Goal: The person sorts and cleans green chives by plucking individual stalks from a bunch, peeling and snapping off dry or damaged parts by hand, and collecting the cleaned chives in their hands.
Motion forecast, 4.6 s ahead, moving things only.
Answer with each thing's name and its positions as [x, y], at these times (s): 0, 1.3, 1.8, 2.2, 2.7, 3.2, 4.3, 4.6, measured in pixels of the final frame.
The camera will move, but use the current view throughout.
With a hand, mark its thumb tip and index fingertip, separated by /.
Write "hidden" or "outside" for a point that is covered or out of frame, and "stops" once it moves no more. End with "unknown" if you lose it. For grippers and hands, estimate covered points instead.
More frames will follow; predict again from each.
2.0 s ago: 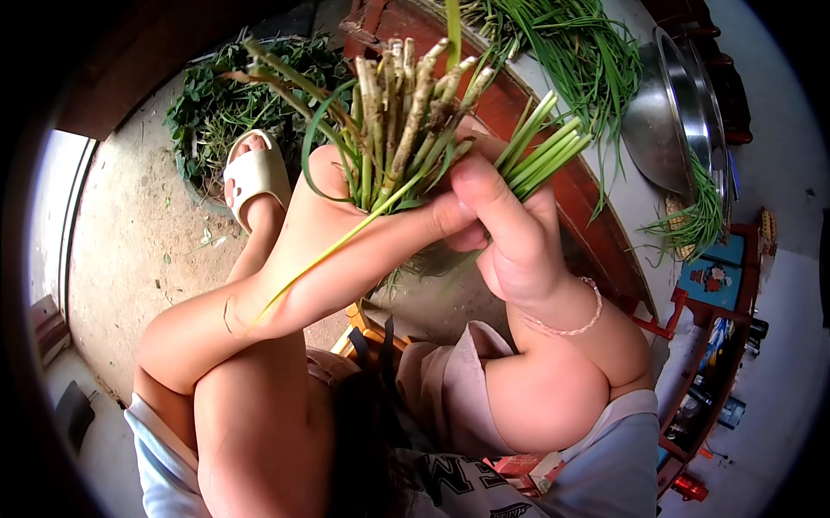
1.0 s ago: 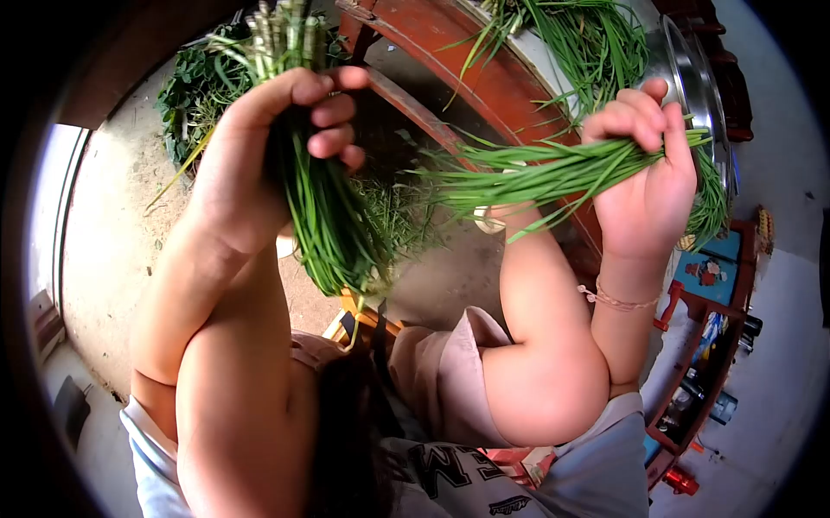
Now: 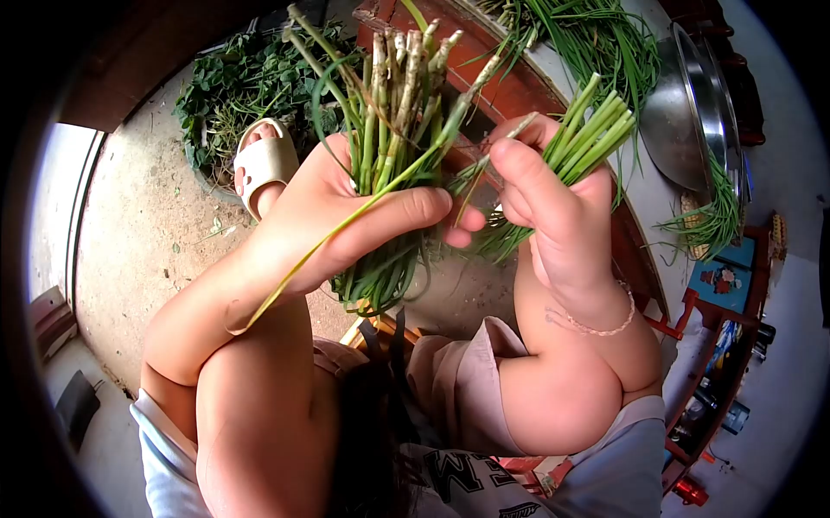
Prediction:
bunch of chives with muddy ends: [389, 175] [356, 141] [362, 152] [362, 153] [347, 148] [388, 172] [370, 164] [369, 162]
bunch of cleaned green chives: [560, 166] [572, 175] [566, 182] [575, 182] [602, 178] [570, 177] [595, 167] [571, 164]
single chive stalk: [482, 162] [494, 202] [474, 172] [475, 168] [446, 160] [470, 180] [468, 183] [456, 176]
left hand: [446, 196]/[472, 163] [458, 169]/[431, 140] [450, 198]/[433, 163] [452, 189]/[434, 179] [426, 179]/[413, 173] [447, 187]/[441, 193] [451, 196]/[442, 209] [437, 182]/[435, 203]
right hand: [507, 142]/[502, 158] [553, 139]/[558, 155] [503, 165]/[500, 163] [503, 170]/[508, 174] [597, 126]/[595, 130] [502, 171]/[495, 160] [556, 129]/[549, 138] [529, 124]/[528, 148]

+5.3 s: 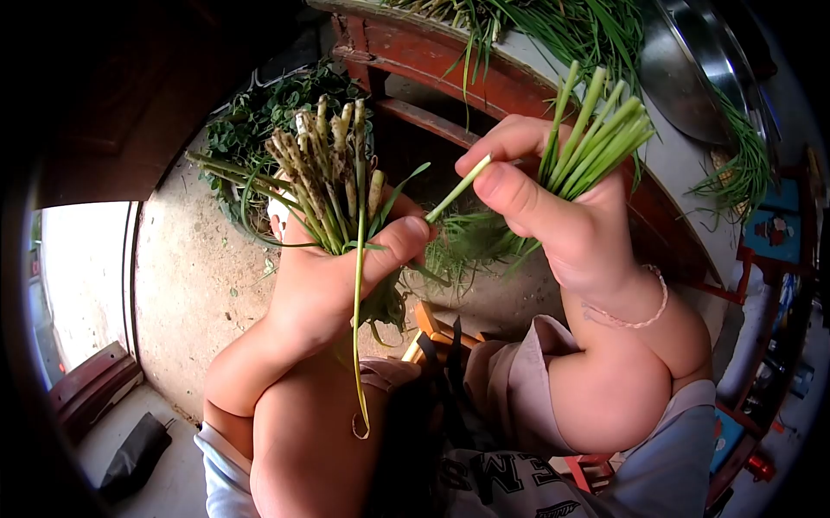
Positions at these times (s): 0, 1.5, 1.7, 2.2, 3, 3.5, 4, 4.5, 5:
bunch of chives with muddy ends: [340, 220] [271, 188] [317, 205] [339, 220] [352, 225] [267, 206] [274, 195] [318, 198] [311, 197]
bunch of cleaned green chives: [564, 181] [542, 178] [526, 180] [508, 191] [522, 195] [542, 200] [561, 182] [526, 196] [471, 250]
single chive stalk: [434, 214] [458, 201] [435, 225] [429, 239] [443, 204] [457, 252] [475, 219] [471, 272] [462, 314]
left hand: [419, 226]/[419, 226] [337, 164]/[332, 150] [407, 202]/[402, 183] [404, 227]/[405, 201] [421, 226]/[410, 214] [339, 176]/[340, 172] [335, 182]/[338, 164] [407, 193]/[408, 175] [410, 200]/[393, 191]
right hand: [482, 175]/[469, 167] [515, 134]/[470, 127] [470, 156]/[438, 155] [437, 189]/[422, 188] [458, 175]/[442, 178] [473, 202]/[457, 217] [511, 154]/[506, 158] [484, 196]/[478, 219] [426, 282]/[419, 290]

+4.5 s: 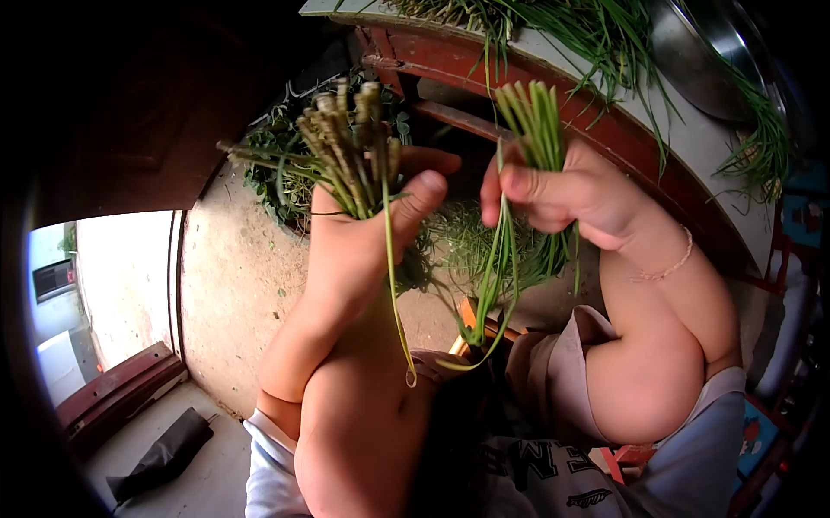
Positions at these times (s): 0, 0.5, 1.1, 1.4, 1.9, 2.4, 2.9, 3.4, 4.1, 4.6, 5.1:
bunch of chives with muddy ends: [363, 188] [357, 187] [339, 182] [325, 187] [419, 197] [433, 201] [421, 198] [289, 181] [431, 192] [438, 192] [315, 193]
bunch of cleaned green chives: [545, 175] [500, 227] [540, 188] [574, 180] [559, 178] [559, 178] [558, 186] [583, 172] [559, 177] [516, 206] [601, 159]
single chive stalk: [501, 246] [494, 285] hidden hidden hidden hidden hidden hidden hidden hidden hidden
left hand: [441, 179]/[441, 165] [443, 184]/[429, 179] [392, 149]/[393, 155] [364, 150]/[389, 158] [497, 229]/[478, 166] [497, 233]/[486, 194] [473, 221]/[476, 182] [329, 145]/[327, 127] [494, 217]/[477, 167] [470, 214]/[467, 160] [322, 148]/[323, 139]
right hand: [507, 177]/[505, 200] [460, 255]/[456, 266] [580, 95]/[520, 114] [634, 64]/[601, 48] [602, 79]/[536, 47] [611, 74]/[550, 46] [606, 91]/[560, 62] [659, 74]/[628, 40] [569, 94]/[524, 82] [544, 136]/[487, 106] [684, 76]/[666, 59]

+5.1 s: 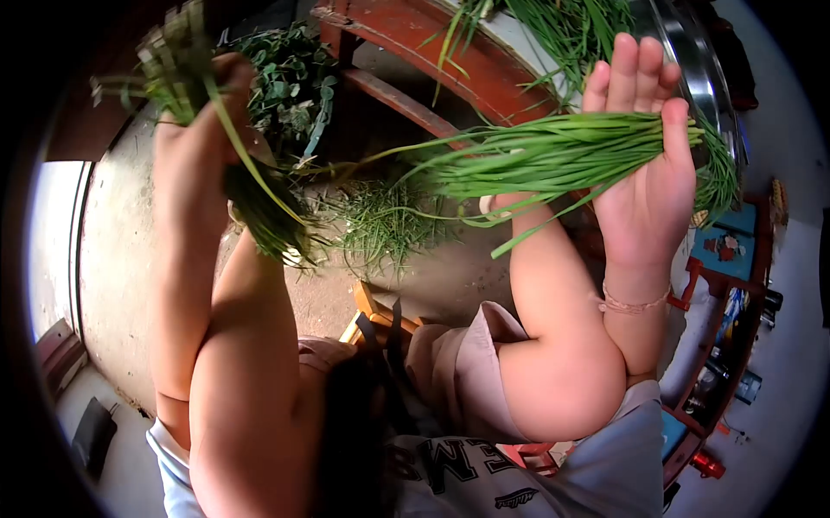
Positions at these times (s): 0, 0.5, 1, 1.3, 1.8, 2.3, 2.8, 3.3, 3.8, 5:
bunch of chives with muddy ends: [220, 136] [249, 137] [329, 160] [382, 175] [314, 141] [361, 170] [402, 207] [400, 223] [393, 231] [367, 187]
bunch of cleaned green chives: [571, 153] [587, 189] [586, 194] [573, 197] [592, 200] [608, 204] [617, 203] [615, 257] [612, 264] [522, 177]
left hand: [244, 78]/[249, 69] [285, 100]/[290, 79] [404, 168]/[408, 144] [448, 207]/[470, 172] [367, 143]/[383, 111] [430, 217]/[433, 156] [424, 259]/[443, 218] [408, 278]/[428, 247] [404, 276]/[415, 255] [431, 217]/[434, 196]
right hand: [681, 100]/[680, 80] [718, 126]/[731, 113] [716, 122]/[732, 122] [700, 109]/[718, 111] [729, 133]/[744, 142] [745, 150]/[759, 156] [744, 156]/[756, 162] [784, 236]/[788, 239] [784, 243]/[785, 249] [439, 177]/[437, 152]

